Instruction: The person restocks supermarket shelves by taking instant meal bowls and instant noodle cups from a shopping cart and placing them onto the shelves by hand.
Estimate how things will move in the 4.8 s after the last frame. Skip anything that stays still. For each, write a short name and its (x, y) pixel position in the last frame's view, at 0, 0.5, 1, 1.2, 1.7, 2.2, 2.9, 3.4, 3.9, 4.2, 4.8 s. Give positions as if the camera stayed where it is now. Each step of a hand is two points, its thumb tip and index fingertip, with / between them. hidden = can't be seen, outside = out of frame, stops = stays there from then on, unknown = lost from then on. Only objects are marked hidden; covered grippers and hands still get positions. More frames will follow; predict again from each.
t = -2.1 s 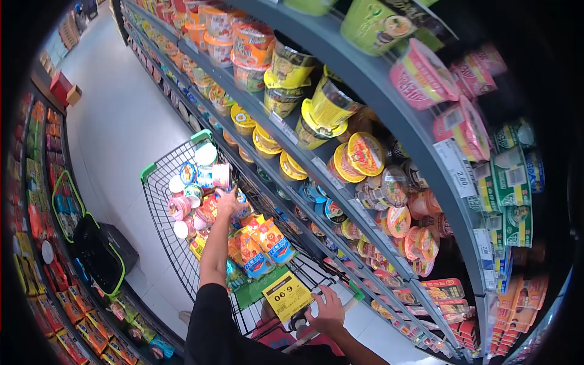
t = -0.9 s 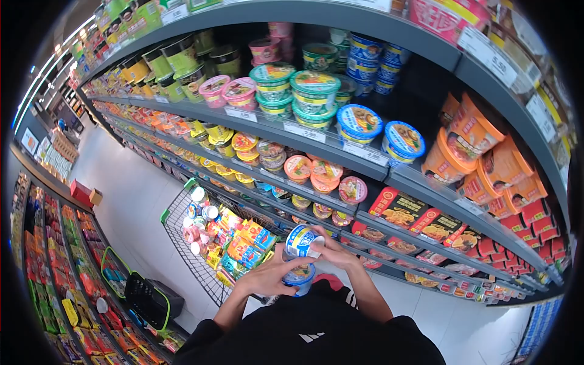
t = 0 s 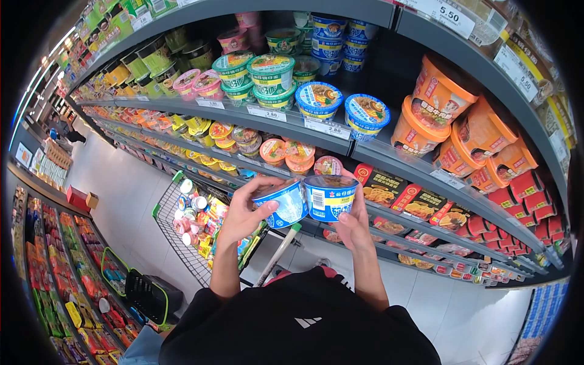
blue instant noodle bowl: (281, 203) (259, 197) (255, 186) (254, 185) (276, 173) (316, 69) (324, 82) stops
blue instant noodle bowl: (329, 198) (326, 190) (303, 184) (303, 182) (324, 175) (389, 97) (372, 97) stops
left hand: (279, 204)/(280, 183) (243, 196)/(245, 166) (272, 195)/(232, 161) (273, 197)/(230, 159) (282, 190)/(250, 154) (323, 93)/(297, 59) (331, 102)/(313, 74) (316, 114)/(294, 81) (256, 244)/(249, 238) (236, 272)/(230, 272) (197, 237)/(186, 234)
right hand: (337, 215)/(344, 170) (338, 203)/(335, 168) (295, 204)/(322, 164) (295, 200)/(324, 161) (307, 196)/(346, 159) (366, 120)/(417, 92) (357, 113)/(397, 90) (356, 135)/(404, 106) (267, 241)/(264, 229) (253, 261)/(248, 252) (250, 261)/(245, 253)

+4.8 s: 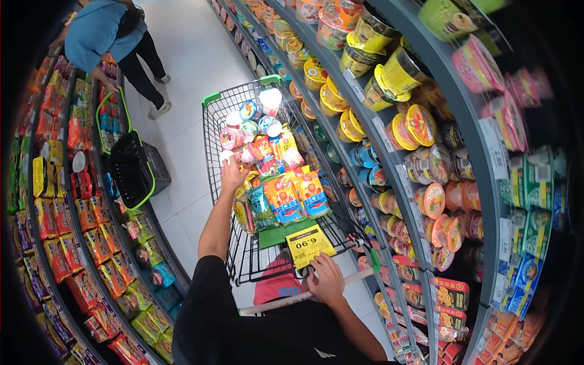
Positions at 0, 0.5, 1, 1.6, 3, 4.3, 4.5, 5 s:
pink instant noodle bowl: (231, 139) (232, 137) (234, 140) (233, 138) (384, 320) (390, 341) (389, 338) (391, 335)
pink instant noodle bowl: (250, 153) (250, 153) (251, 153) (248, 164) (410, 301) (416, 323) stops
left hand: (246, 172)/(234, 158) (240, 158)/(235, 130) (239, 162)/(241, 135) (247, 168)/(232, 136) (362, 337)/(372, 304) (387, 350)/(385, 312) (385, 347)/(381, 309) (386, 343)/(382, 309)
right hand: (312, 274)/(313, 263) (314, 274)/(311, 260) (313, 272)/(312, 260) (315, 274)/(314, 261) (411, 318)/(427, 285) (411, 338)/(440, 310) stops

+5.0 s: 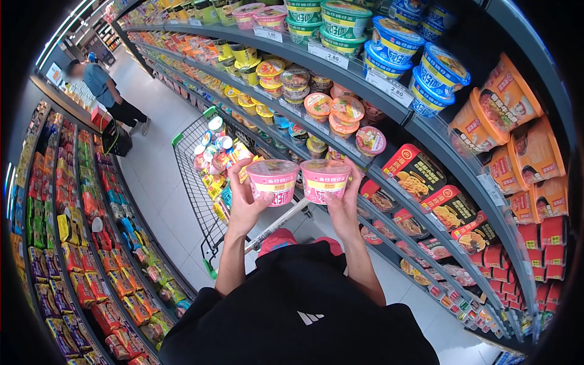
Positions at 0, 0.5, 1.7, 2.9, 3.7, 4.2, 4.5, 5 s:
pink instant noodle bowl: (273, 182) (273, 178) (264, 162) outside stops
pink instant noodle bowl: (325, 182) (325, 178) (315, 163) (314, 166) (310, 146) (251, 47) outside (270, 1)
left hand: (273, 192)/(248, 159) (273, 189)/(249, 156) (268, 171)/(240, 145) (246, 2)/outside (244, 17)/(217, 2) (249, 61)/(232, 28) (255, 1)/outside (275, 3)/outside
right hand: (325, 191)/(347, 158) (323, 189)/(346, 155) (308, 171)/(338, 141) (304, 169)/(333, 147) (297, 154)/(335, 127) (260, 140)/(313, 93) (273, 171)/(312, 137) (306, 198)/(335, 178)

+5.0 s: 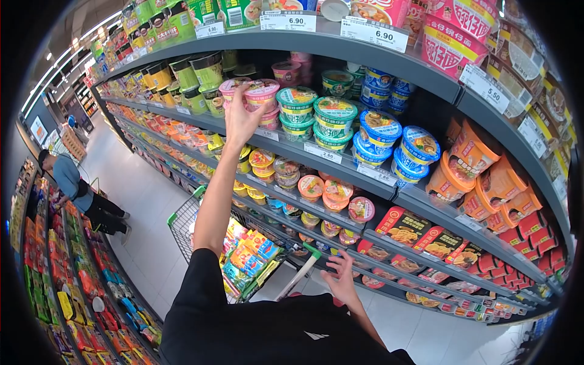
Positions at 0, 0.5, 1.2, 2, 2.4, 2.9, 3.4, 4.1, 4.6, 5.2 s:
blue instant noodle bowl: hidden hidden (200, 216) (200, 216) (200, 216) (200, 216) (203, 216) (203, 216) (202, 216) (226, 225)
blue instant noodle bowl: hidden hidden (217, 220) (217, 220) (217, 220) (217, 220) (217, 220) (221, 215) (216, 215) (229, 237)
left hand: (269, 103)/(248, 84) (270, 105)/(247, 86) (207, 236)/(198, 235) (209, 224)/(201, 217) (214, 217)/(206, 210) (216, 221)/(211, 219) (210, 219)/(209, 220) (225, 217)/(213, 216) (219, 215)/(209, 216) (219, 227)/(223, 231)
right hand: (321, 273)/(340, 251) (314, 273)/(331, 250) (269, 276)/(269, 263) (271, 278)/(266, 270) (271, 280)/(267, 272) (270, 280)/(266, 272) (268, 278)/(265, 270) (272, 277)/(266, 269) (272, 277)/(269, 271) (270, 270)/(269, 262)

